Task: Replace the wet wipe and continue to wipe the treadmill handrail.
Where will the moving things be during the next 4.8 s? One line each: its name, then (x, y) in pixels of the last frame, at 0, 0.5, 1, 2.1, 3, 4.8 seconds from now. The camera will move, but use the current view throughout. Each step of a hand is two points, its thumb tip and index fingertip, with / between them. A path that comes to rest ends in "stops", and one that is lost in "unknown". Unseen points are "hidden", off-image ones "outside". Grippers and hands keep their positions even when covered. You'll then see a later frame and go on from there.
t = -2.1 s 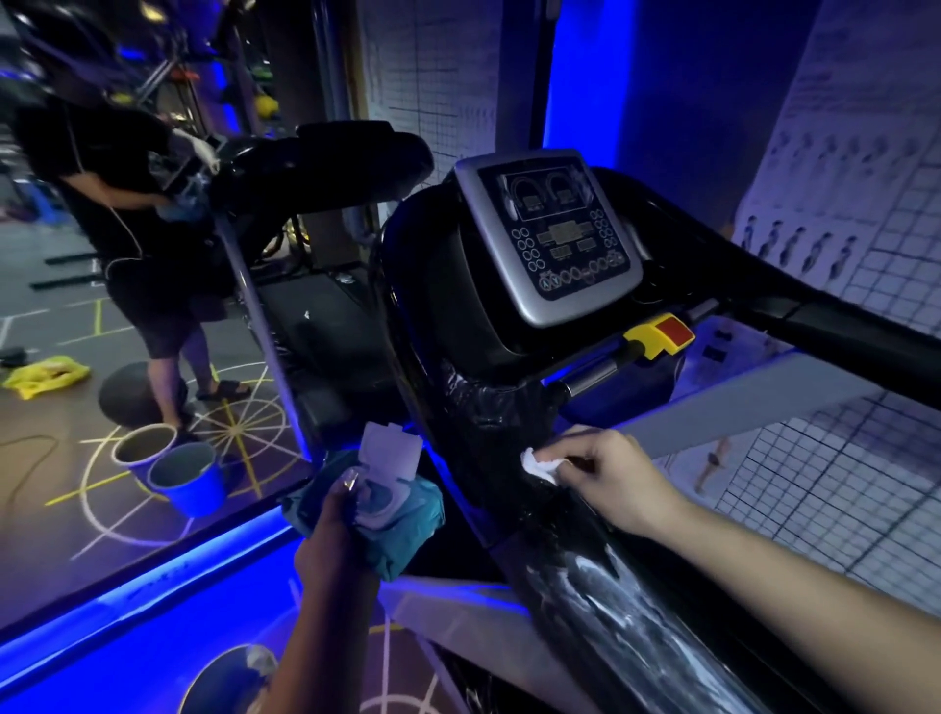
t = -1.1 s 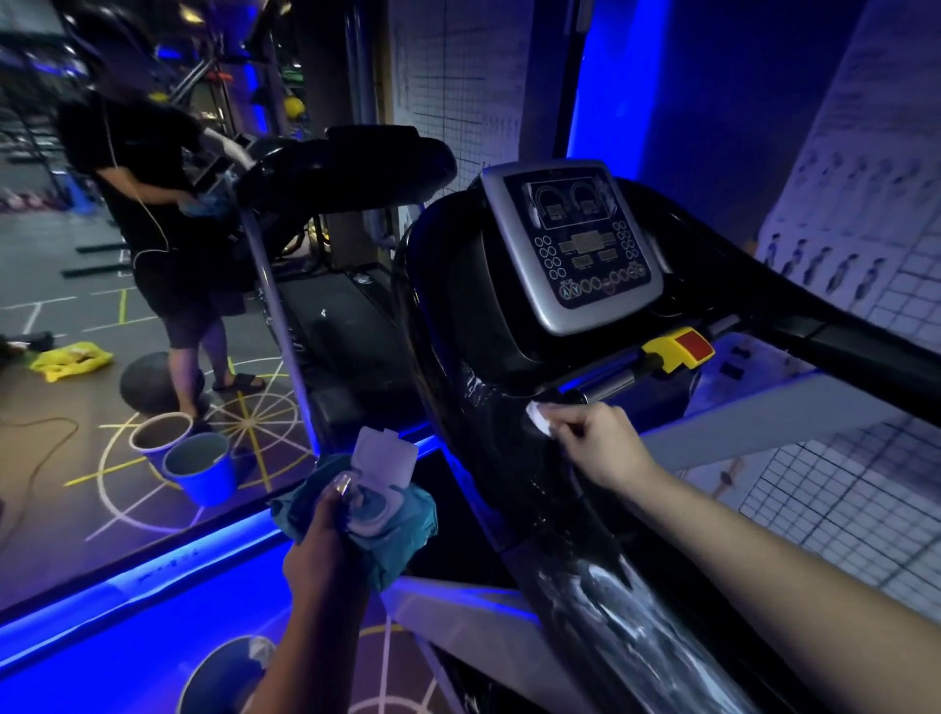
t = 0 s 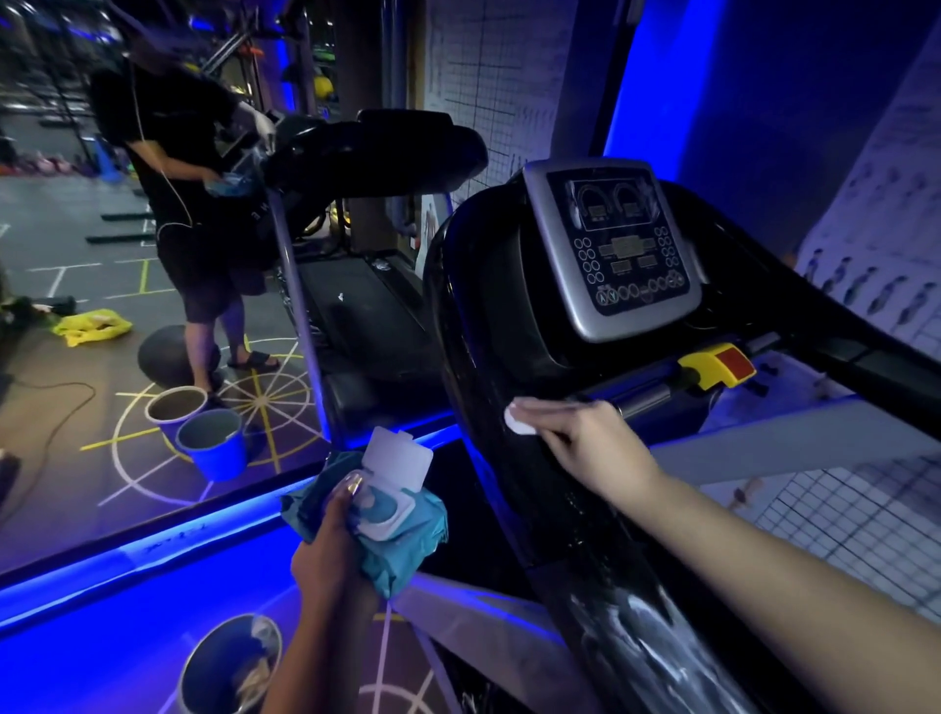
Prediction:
teal wet wipe pack: (376, 517) (381, 514) (381, 514) (395, 542) (351, 690) (374, 621)
white wet wipe: (518, 418) (494, 393) (553, 408) (524, 519) outside (575, 636)
left hand: (357, 482)/(356, 499) (364, 478)/(360, 498) (367, 479)/(359, 495) (385, 509)/(381, 514) (353, 639)/(363, 637) (378, 584)/(379, 574)
right hand: (544, 427)/(515, 409) (520, 396)/(494, 381) (562, 410)/(549, 399) (547, 518)/(519, 504) outside (568, 621)/(577, 613)

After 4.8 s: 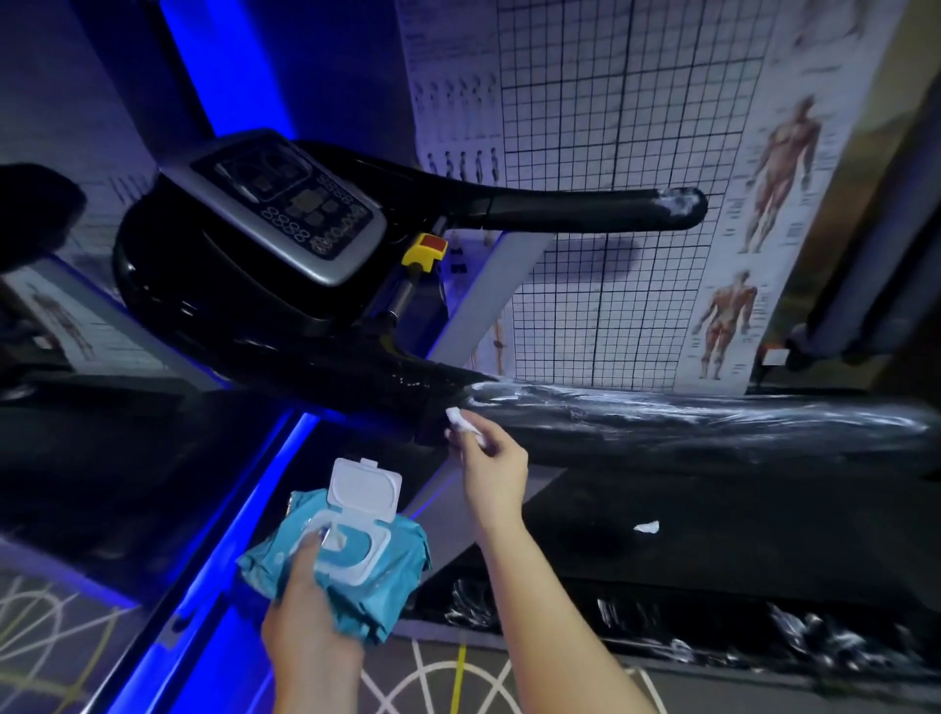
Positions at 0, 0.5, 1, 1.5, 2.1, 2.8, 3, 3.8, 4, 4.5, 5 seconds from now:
teal wet wipe pack: (344, 555) (413, 531) (408, 530) (412, 520) (435, 531) (474, 545) (479, 537) (552, 514) (587, 506) (627, 492) (609, 502)
white wet wipe: (462, 424) (566, 434) (582, 444) (542, 417) (544, 431) (608, 426) (610, 433) (766, 443) (817, 446) (916, 433) (790, 423)
left hand: (326, 528)/(320, 531) (397, 506)/(398, 509) (515, 533)/(509, 532) (397, 487)/(380, 488) (417, 492)/(400, 491) (456, 507)/(440, 504) (462, 502)/(446, 499) (541, 477)/(530, 475) (577, 468)/(564, 465) (617, 458)/(603, 459) (601, 468)/(581, 464)
right hand: (452, 419)/(454, 414) (554, 424)/(560, 435) (579, 441)/(577, 438) (551, 428)/(551, 421) (547, 448)/(548, 433) (612, 438)/(614, 435) (609, 449)/(613, 434) (760, 448)/(764, 456) (820, 451)/(823, 459) (903, 449)/(910, 440) (778, 440)/(782, 423)

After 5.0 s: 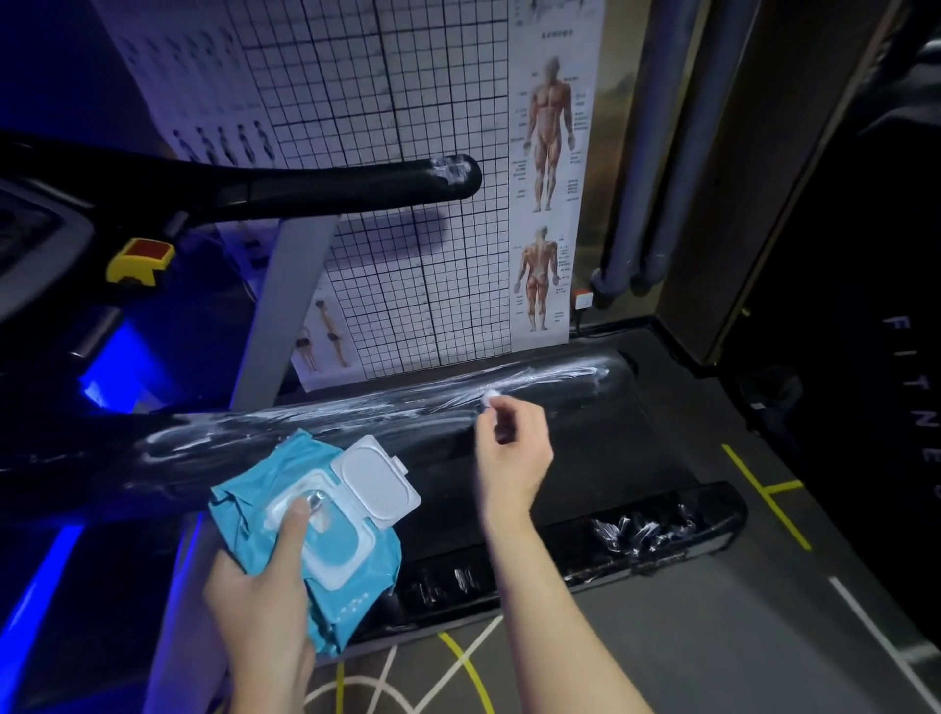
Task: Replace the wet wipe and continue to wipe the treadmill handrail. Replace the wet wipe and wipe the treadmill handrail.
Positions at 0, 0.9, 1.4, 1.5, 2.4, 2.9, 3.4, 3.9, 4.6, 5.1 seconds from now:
teal wet wipe pack: (318, 534) (229, 604) (168, 643) (163, 652) outside outside outside outside outside outside
white wet wipe: (490, 399) (446, 407) (518, 392) (494, 396) (233, 436) (374, 448) (468, 537) (469, 562) stops
left hand: (303, 500)/(284, 500) (201, 573)/(181, 563) (140, 612)/(115, 611) (134, 616)/(110, 621) outside outside outside (114, 704)/(112, 702) outside outside
right hand: (492, 414)/(489, 399) (420, 440)/(412, 429) (478, 419)/(483, 415) (452, 428)/(454, 421) (103, 530)/(99, 512) (244, 541)/(235, 534) (401, 597)/(401, 588) (421, 689)/(420, 650) outside outside

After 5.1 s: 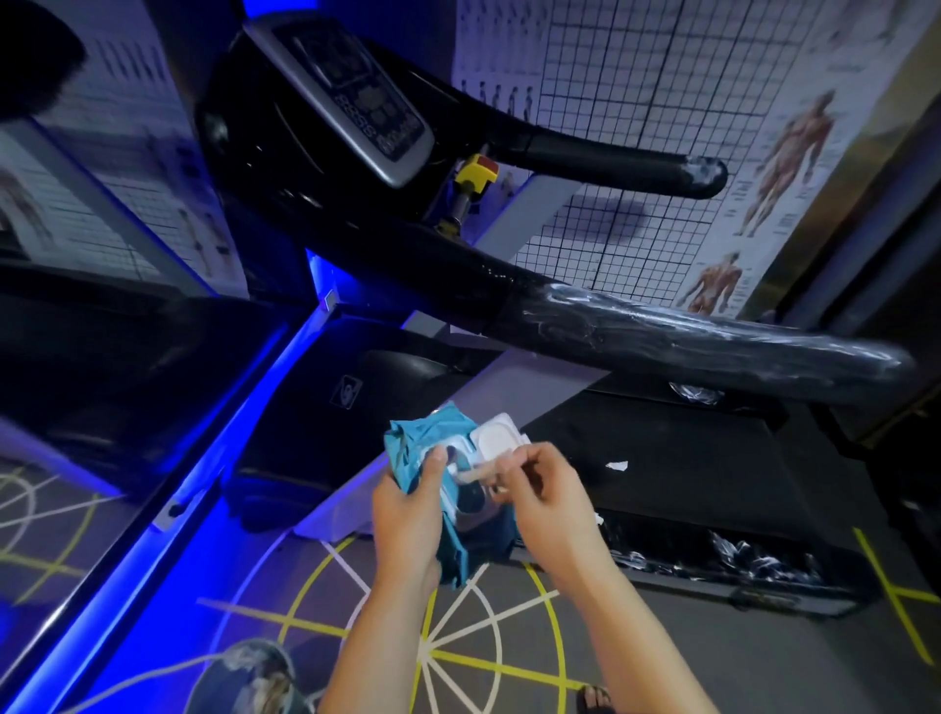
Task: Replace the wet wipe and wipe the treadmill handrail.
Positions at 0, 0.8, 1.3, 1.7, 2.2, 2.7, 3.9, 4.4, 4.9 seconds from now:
teal wet wipe pack: (448, 481) (442, 430) (483, 380) (455, 377) (385, 367) (363, 353) (412, 363) (416, 372) (445, 374)
white wet wipe: (476, 473) (570, 420) (563, 283) (490, 334) (498, 266) (540, 272) (620, 345) (542, 339) (638, 360)
left hand: (440, 450)/(438, 451) (426, 401)/(414, 400) (461, 355)/(459, 358) (452, 372)/(452, 360) (370, 336)/(364, 338) (344, 316)/(337, 327) (401, 333)/(393, 335) (407, 340)/(399, 340) (435, 341)/(426, 345)
right hand: (507, 461)/(509, 471) (626, 383)/(604, 389) (567, 267)/(554, 277) (477, 348)/(514, 347) (500, 265)/(493, 246) (537, 296)/(533, 274) (609, 345)/(616, 346) (545, 348)/(544, 336) (638, 370)/(646, 357)

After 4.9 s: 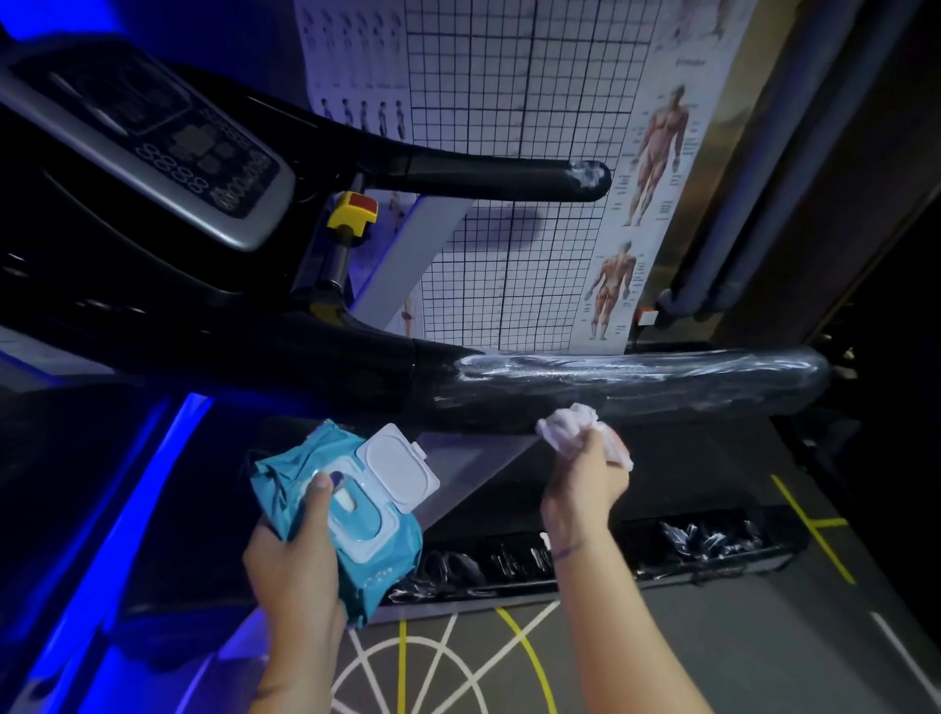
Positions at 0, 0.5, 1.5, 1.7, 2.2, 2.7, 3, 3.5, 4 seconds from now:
teal wet wipe pack: (347, 512) (407, 519) (506, 521) (535, 510) (569, 505) (582, 521) (598, 557) (589, 581) (620, 552)
white wet wipe: (576, 430) (543, 433) (594, 428) (649, 425) (663, 410) (691, 426) (651, 444) (624, 417) (696, 413)
left hand: (325, 473)/(315, 476) (387, 486)/(377, 488) (485, 484)/(463, 484) (513, 474)/(493, 473) (549, 472)/(538, 473) (559, 488)/(549, 495) (569, 524)/(567, 539) (562, 558)/(563, 564) (598, 517)/(579, 528)
right hand: (577, 441)/(585, 427) (546, 426)/(546, 414) (619, 418)/(624, 409) (680, 415)/(683, 406) (651, 418)/(661, 392) (705, 408)/(710, 409) (657, 424)/(661, 430) (615, 418)/(617, 413) (714, 400)/(715, 400)

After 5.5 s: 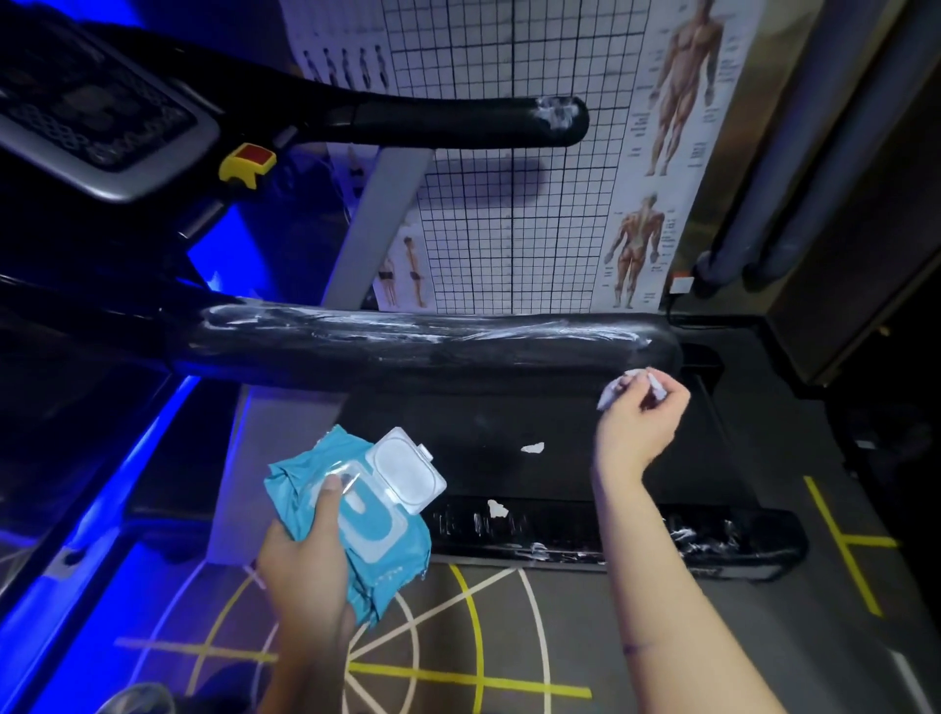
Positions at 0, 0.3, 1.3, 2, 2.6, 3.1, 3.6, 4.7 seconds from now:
teal wet wipe pack: (359, 517) (382, 516) (402, 509) (408, 498) (396, 498) (379, 478) (357, 491) (266, 473)
white wet wipe: (626, 387) (624, 380) (659, 384) (586, 366) (623, 362) (530, 357) (568, 350) (464, 364)
left hand: (334, 476)/(328, 482) (359, 472)/(349, 472) (383, 466)/(376, 470) (391, 454)/(381, 457) (377, 455)/(367, 462) (360, 439)/(352, 444) (333, 454)/(327, 459) (252, 440)/(247, 448)
right hand: (651, 380)/(651, 374) (620, 377)/(618, 375) (681, 372)/(680, 364) (579, 371)/(578, 357) (622, 363)/(624, 350) (534, 364)/(532, 348) (565, 358)/(571, 346) (460, 367)/(461, 354)

